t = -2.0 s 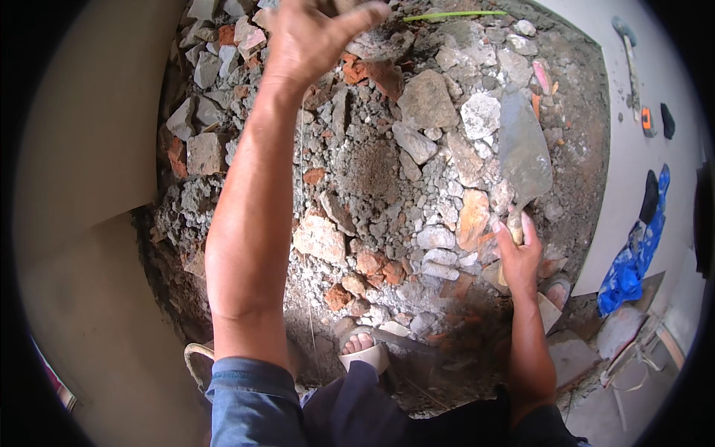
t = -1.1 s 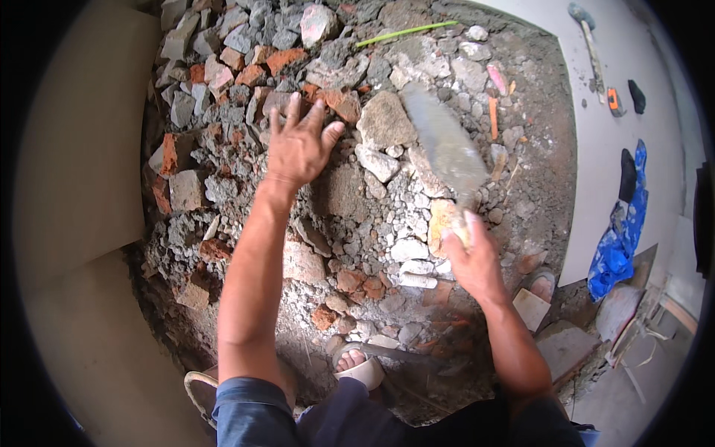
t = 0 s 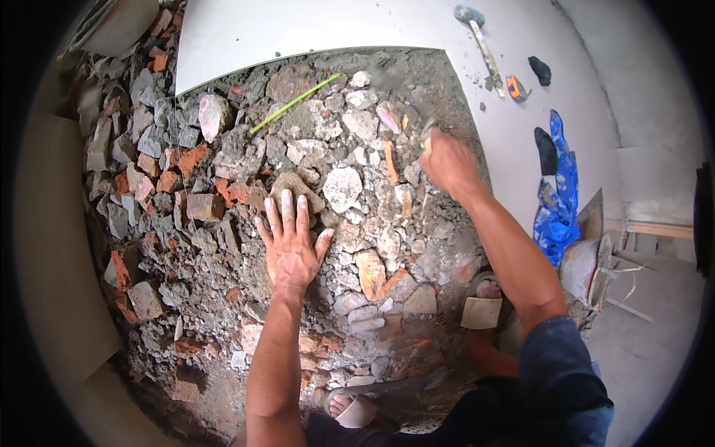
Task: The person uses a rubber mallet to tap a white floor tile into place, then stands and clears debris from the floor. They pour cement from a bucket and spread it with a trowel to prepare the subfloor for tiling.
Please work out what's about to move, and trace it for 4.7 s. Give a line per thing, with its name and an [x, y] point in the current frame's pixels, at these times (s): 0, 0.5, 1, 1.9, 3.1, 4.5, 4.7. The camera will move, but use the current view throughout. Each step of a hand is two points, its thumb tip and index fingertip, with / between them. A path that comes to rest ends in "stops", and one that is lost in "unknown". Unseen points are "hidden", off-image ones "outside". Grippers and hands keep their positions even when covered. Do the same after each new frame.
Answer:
steel trowel with wooden handle: [422, 114] [479, 147] [492, 268] [446, 278] [390, 293] [654, 345] [627, 358]
flat triangular stone: [421, 299] [421, 299] [421, 299] [391, 348] hidden hidden hidden
left hand: [329, 230]/[298, 197] [330, 225]/[296, 190] [341, 248]/[311, 204] [382, 357]/[377, 329] [270, 340]/[262, 333] [257, 343]/[243, 318] [325, 372]/[292, 346]
right hand: [430, 152]/[438, 142] [482, 180]/[490, 167] [473, 292]/[488, 274] [425, 329]/[436, 313] [393, 342]/[398, 319] [612, 359]/[616, 351] [552, 363]/[559, 356]

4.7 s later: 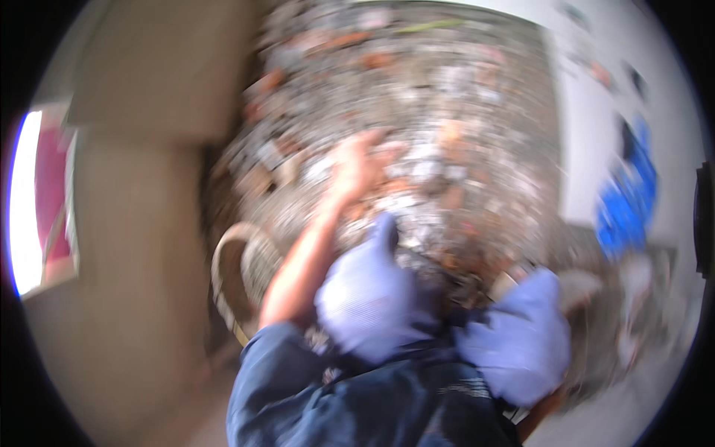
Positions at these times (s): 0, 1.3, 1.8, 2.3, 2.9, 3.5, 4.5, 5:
steel trowel with wooden handle: [647, 370] [508, 367] stops
white cement bucket with wire handle: [581, 313] [581, 313] [573, 321] [579, 258] [545, 194] [521, 127] [571, 61] [579, 110]
left hand: [390, 147]/[377, 132] [335, 168]/[335, 172] [579, 315]/[554, 305] [544, 250]/[540, 256] [515, 216]/[508, 180] [461, 81]/[449, 93] [485, 12]/[467, 33] [518, 30]/[504, 32]
right hand: [566, 379]/[575, 379] [576, 387]/[577, 372] [591, 359]/[581, 359] [627, 272]/[622, 288] [593, 265]/[580, 251] [585, 155]/[599, 153] [650, 77]/[646, 73] [631, 182]/[618, 162]

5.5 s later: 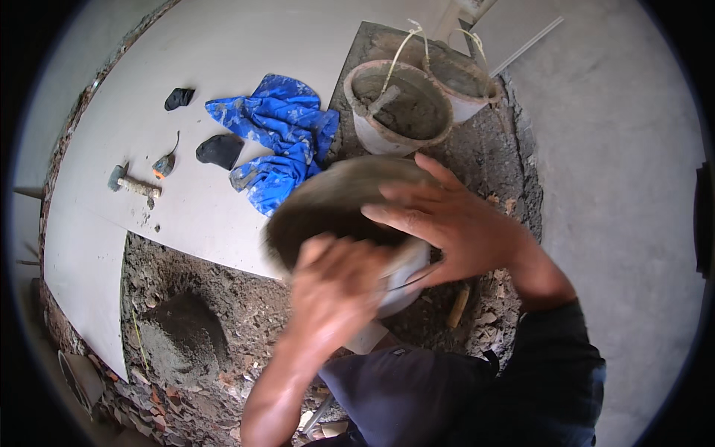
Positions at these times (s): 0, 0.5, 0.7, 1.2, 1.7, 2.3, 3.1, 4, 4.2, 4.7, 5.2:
steel trowel with wooden handle: [464, 293] [464, 293] [464, 293] [376, 294] [240, 280] [187, 325] [162, 362] [165, 368] [156, 368] [195, 313] [161, 258]
white cement bucket with wire handle: [352, 235] [482, 189] [490, 198] [482, 191] stops
left hand: [377, 275]/[378, 250] [252, 313]/[230, 284] [244, 352]/[225, 329] [129, 412]/[117, 412] outside [231, 443]/outside [231, 441]/outside [238, 443]/outside [238, 442]/outside [237, 446]/outside outside
right hand: [418, 273]/[397, 212] [506, 237]/[507, 222] [504, 265]/[517, 239] [418, 300]/[423, 294] [291, 312]/[294, 298] [213, 353]/[216, 334] [174, 369]/[167, 355] [193, 391]/[190, 376] [178, 382]/[170, 366] [214, 324]/[200, 306] [179, 262]/[175, 245]

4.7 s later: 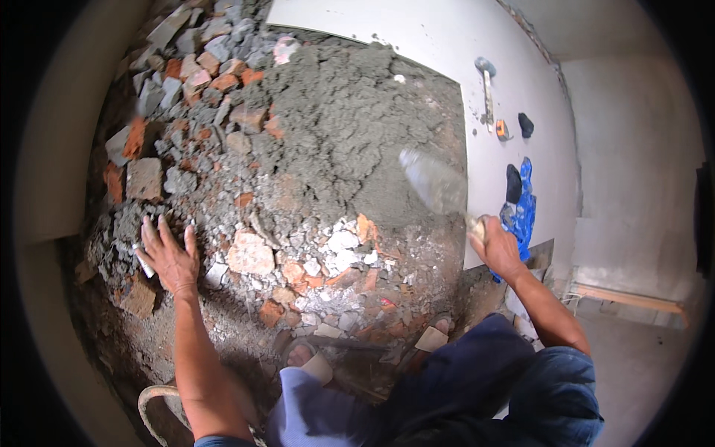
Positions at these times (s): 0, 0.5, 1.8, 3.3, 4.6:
steel trowel with wooden handle: [441, 192] [438, 122] [447, 121] [438, 178] [356, 253]
right hand: [469, 235]/[482, 220] [450, 156]/[465, 153] [464, 151]/[478, 155] [441, 223]/[454, 217] [402, 270]/[404, 261]

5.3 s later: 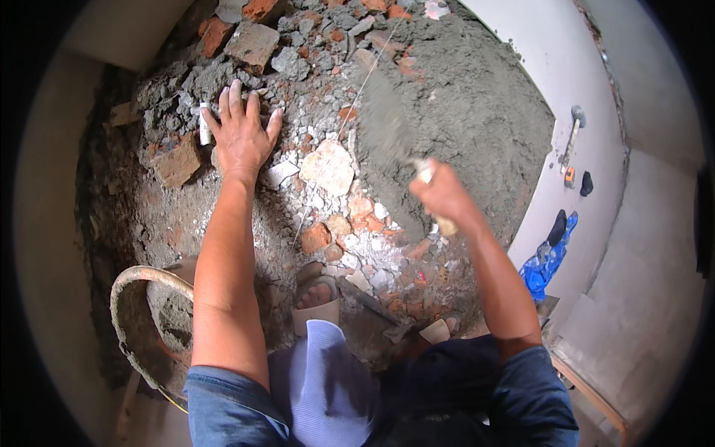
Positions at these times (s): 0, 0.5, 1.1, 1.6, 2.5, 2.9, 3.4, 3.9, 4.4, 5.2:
steel trowel with wooden handle: [391, 129] [434, 132] [446, 248] [448, 253] [453, 263] stops
orange-stained bucket with yellow handle: [162, 326] [162, 326] [162, 326] [162, 326] [212, 351] [325, 377] [551, 233] [491, 189] [509, 181] [522, 232]
right hand: [418, 186]/[422, 180] [466, 171]/[481, 166] [468, 281]/[474, 274] [374, 248]/[391, 235] [319, 272]/[318, 270] [324, 290]/[303, 298] [514, 231]/[510, 208] [563, 187]/[566, 171] [588, 235]/[583, 222] [557, 294]/[542, 271]

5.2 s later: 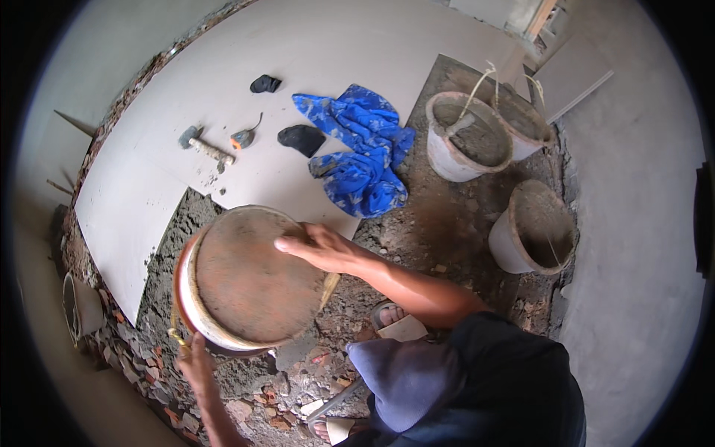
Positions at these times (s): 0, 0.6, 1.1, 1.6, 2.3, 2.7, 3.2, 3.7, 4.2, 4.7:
steel trowel with wooden handle: [307, 333] [307, 333] [307, 333] [307, 333] [302, 341] [238, 298] [216, 326] [170, 322] [168, 343] [148, 329]
orange-stained bucket with yellow handle: [250, 282] [299, 211] [469, 45] [454, 59] [427, 84] stops
left hand: [196, 336]/[201, 341] [232, 141]/[243, 67] [199, 432]/[175, 424] outside outside [191, 421]/[180, 426] [188, 411]/[178, 415] stops
right hand: [286, 246]/[290, 239] [337, 158]/[353, 130] [466, 51]/[470, 44] unknown

